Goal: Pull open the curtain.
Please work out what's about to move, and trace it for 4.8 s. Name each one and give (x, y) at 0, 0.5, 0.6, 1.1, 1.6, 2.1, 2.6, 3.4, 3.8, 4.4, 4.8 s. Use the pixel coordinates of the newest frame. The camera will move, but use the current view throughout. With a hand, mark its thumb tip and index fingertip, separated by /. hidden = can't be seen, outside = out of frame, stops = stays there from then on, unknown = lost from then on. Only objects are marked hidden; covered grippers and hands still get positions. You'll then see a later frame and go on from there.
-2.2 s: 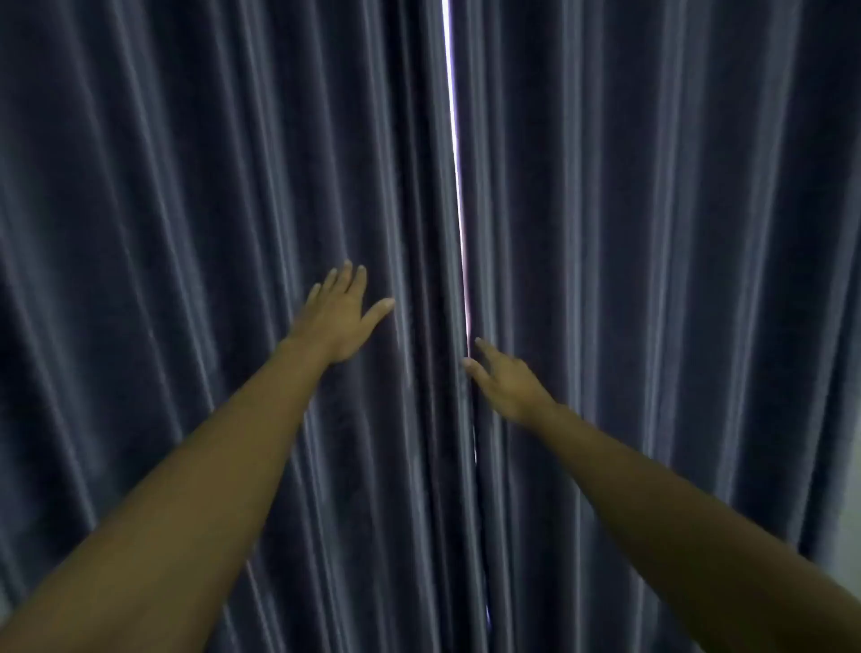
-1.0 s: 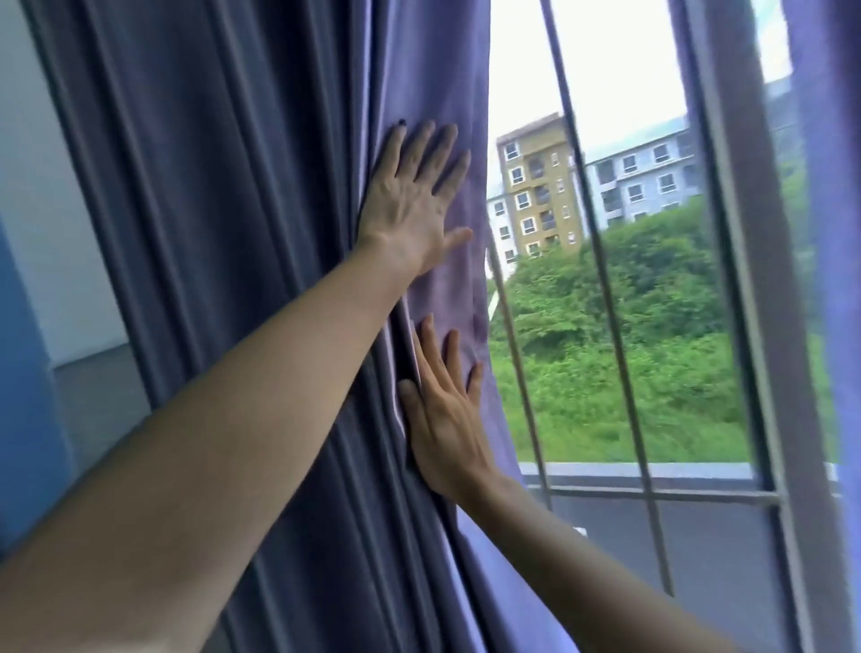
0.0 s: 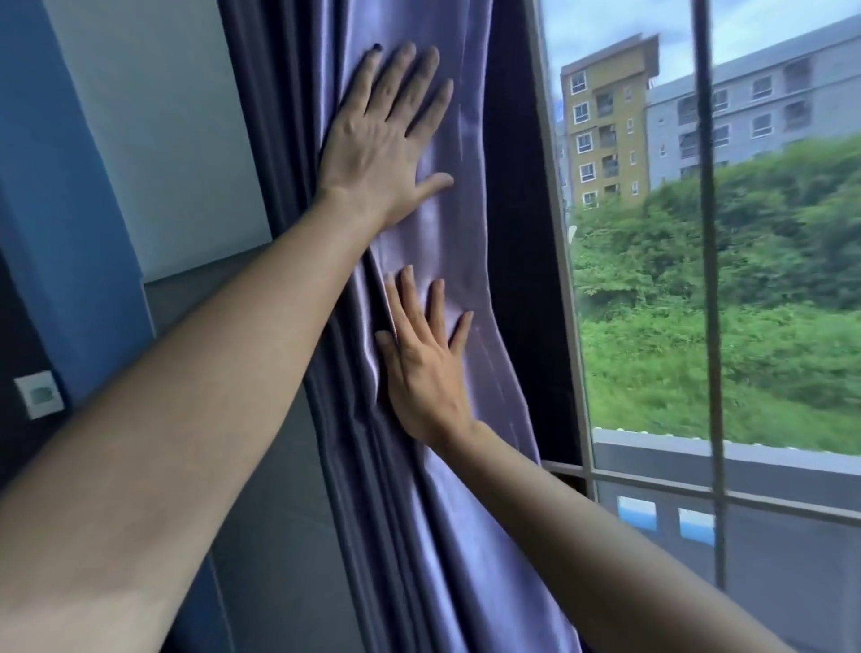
purple satin curtain panel: (397, 323) (312, 374) (308, 377) (350, 395) (441, 383) (563, 338) hidden hidden hidden hidden hidden
left hand: (457, 171)/(450, 68) (357, 196)/(343, 115) (351, 197)/(337, 119) (389, 193)/(383, 118) (464, 177)/(446, 163) outside unknown
right hand: (385, 326)/(396, 270) (297, 338)/(307, 293) (293, 339)/(303, 294) (329, 362)/(340, 309) (428, 392)/(431, 324) outside unknown

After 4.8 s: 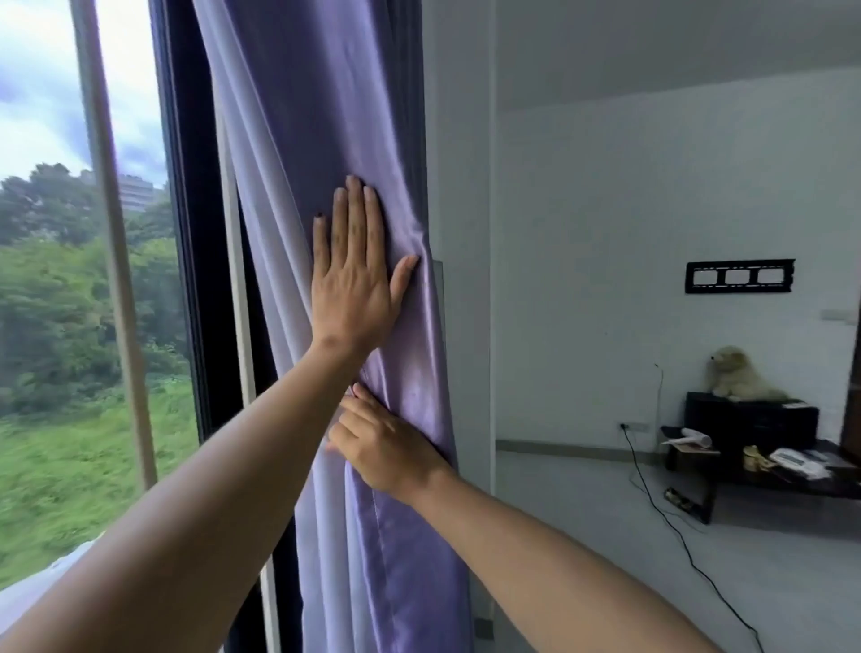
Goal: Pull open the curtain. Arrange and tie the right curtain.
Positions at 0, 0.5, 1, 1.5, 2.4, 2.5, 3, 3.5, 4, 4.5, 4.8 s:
purple satin curtain panel: (377, 350) (391, 374) (381, 380) (373, 397) (347, 571) (347, 571) (347, 571) (347, 571) (347, 571) (354, 516) (341, 534)
left hand: (412, 251)/(363, 189) (419, 284)/(381, 228) (409, 309)/(379, 248) (381, 357)/(357, 288) outside outside outside outside (357, 566)/(274, 580) outside/(169, 633) outside
right hand: (340, 430)/(345, 433) (356, 403)/(366, 410) (356, 416)/(363, 421) (320, 492)/(334, 494) outside outside outside (459, 597)/(451, 572) (425, 584)/(415, 557) (330, 649)/(328, 522) outside/(309, 642)

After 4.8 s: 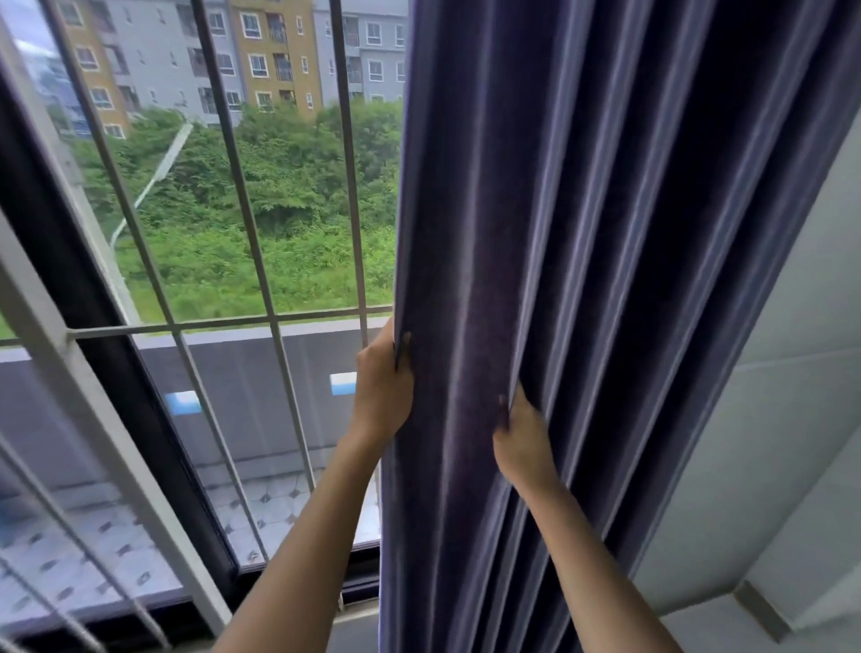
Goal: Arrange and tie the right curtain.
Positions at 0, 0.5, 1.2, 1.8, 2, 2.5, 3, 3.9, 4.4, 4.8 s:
purple satin curtain panel: (558, 323) (540, 347) (567, 346) (528, 349) (529, 363) (547, 357) (560, 365) (560, 349) stops
left hand: (399, 331)/(409, 325) (400, 351)/(392, 375) (472, 384)/(462, 358) (410, 361)/(426, 348) (413, 363)/(425, 359) (413, 357)/(428, 351) (439, 367)/(456, 355) (430, 328)/(441, 333) (442, 332)/(457, 327) (443, 327)/(457, 330)
right hand: (498, 399)/(495, 359) (476, 479)/(481, 425) (445, 512)/(442, 456) (545, 304)/(539, 270) (553, 250)/(596, 212) (489, 453)/(492, 425) (454, 459)/(452, 423) (470, 451)/(468, 433) (555, 376)/(543, 354) (487, 446)/(490, 384)

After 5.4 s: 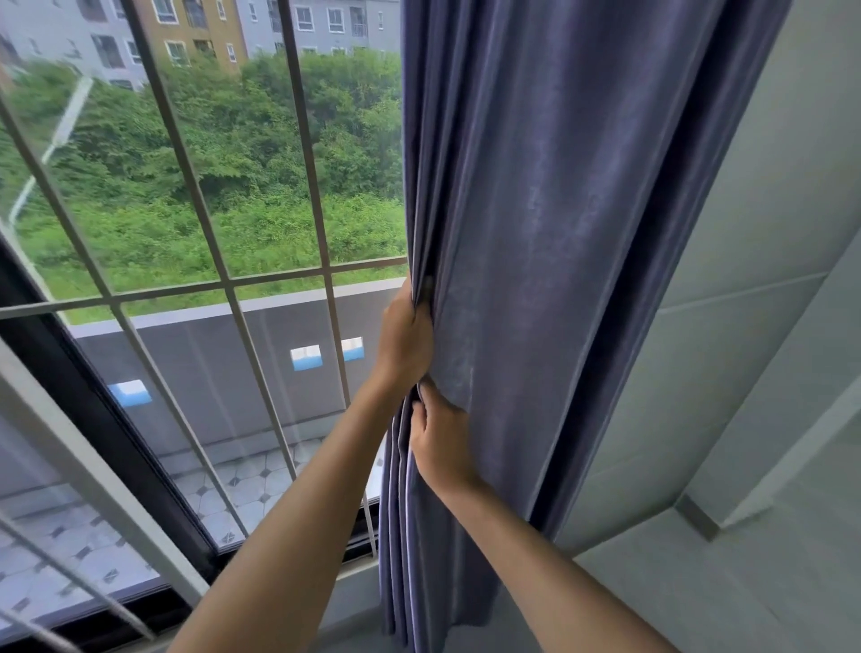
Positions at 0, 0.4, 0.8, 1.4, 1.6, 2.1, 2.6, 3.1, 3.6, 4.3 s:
purple satin curtain panel: (531, 296) (534, 301) (537, 285) (540, 283) (543, 288) (518, 294) (525, 297) (524, 302) (528, 301) (518, 276)
left hand: (424, 284)/(441, 282) (427, 300)/(435, 294) (417, 302)/(432, 292) (425, 301)/(441, 286) (424, 301)/(438, 283) (425, 297)/(441, 282) (450, 287)/(462, 296) (438, 313)/(450, 297) (430, 323)/(452, 296) (442, 322)/(461, 290)
right hand: (419, 396)/(411, 370) (412, 420)/(400, 383) (532, 297)/(583, 254) (562, 307)/(599, 277) (542, 337)/(557, 310) (456, 416)/(447, 355) (438, 422)/(423, 368) (433, 432)/(421, 373) (451, 394)/(437, 361) (548, 280)/(590, 242)

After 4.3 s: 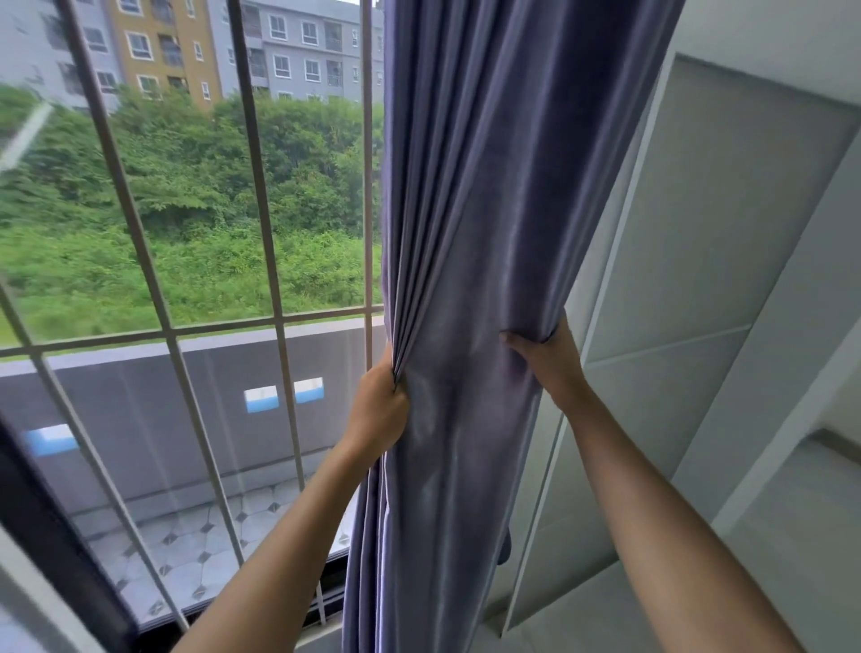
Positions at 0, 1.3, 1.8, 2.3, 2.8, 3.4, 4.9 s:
purple satin curtain panel: (471, 330) (430, 340) (433, 337) (466, 336) (495, 330) (511, 354) (512, 358)
left hand: (394, 376)/(415, 343) (408, 376)/(421, 338) (458, 398)/(423, 350) (447, 425)/(459, 382) (487, 438)/(490, 398) (528, 437)/(501, 413) (520, 420)/(506, 437)
right hand: (499, 334)/(539, 298) (365, 482)/(397, 406) (385, 462)/(399, 423) (429, 464)/(430, 450) (485, 476)/(480, 471) (521, 509)/(520, 513) (499, 529)/(500, 529)

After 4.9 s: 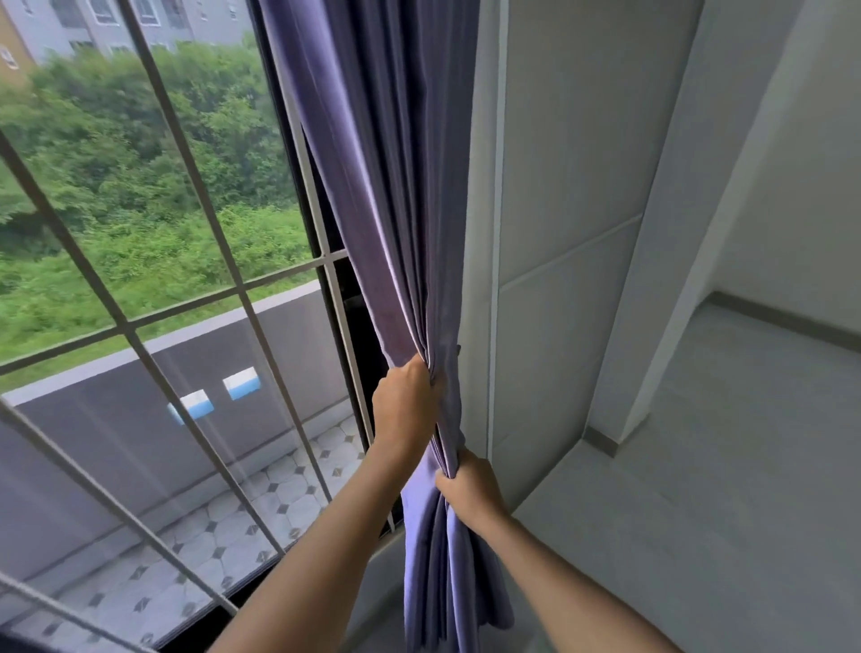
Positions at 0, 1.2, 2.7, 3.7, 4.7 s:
purple satin curtain panel: (414, 303) (409, 298) (439, 311) (423, 312) (429, 318)
left hand: (432, 364)/(422, 384) (427, 405)/(400, 368) (469, 445)/(466, 423) (456, 420)/(452, 403) (460, 421)/(454, 416)
right hand: (441, 469)/(443, 468) (451, 453)/(447, 444) (454, 474)/(447, 451) (453, 462)/(458, 430) (456, 455)/(441, 445)

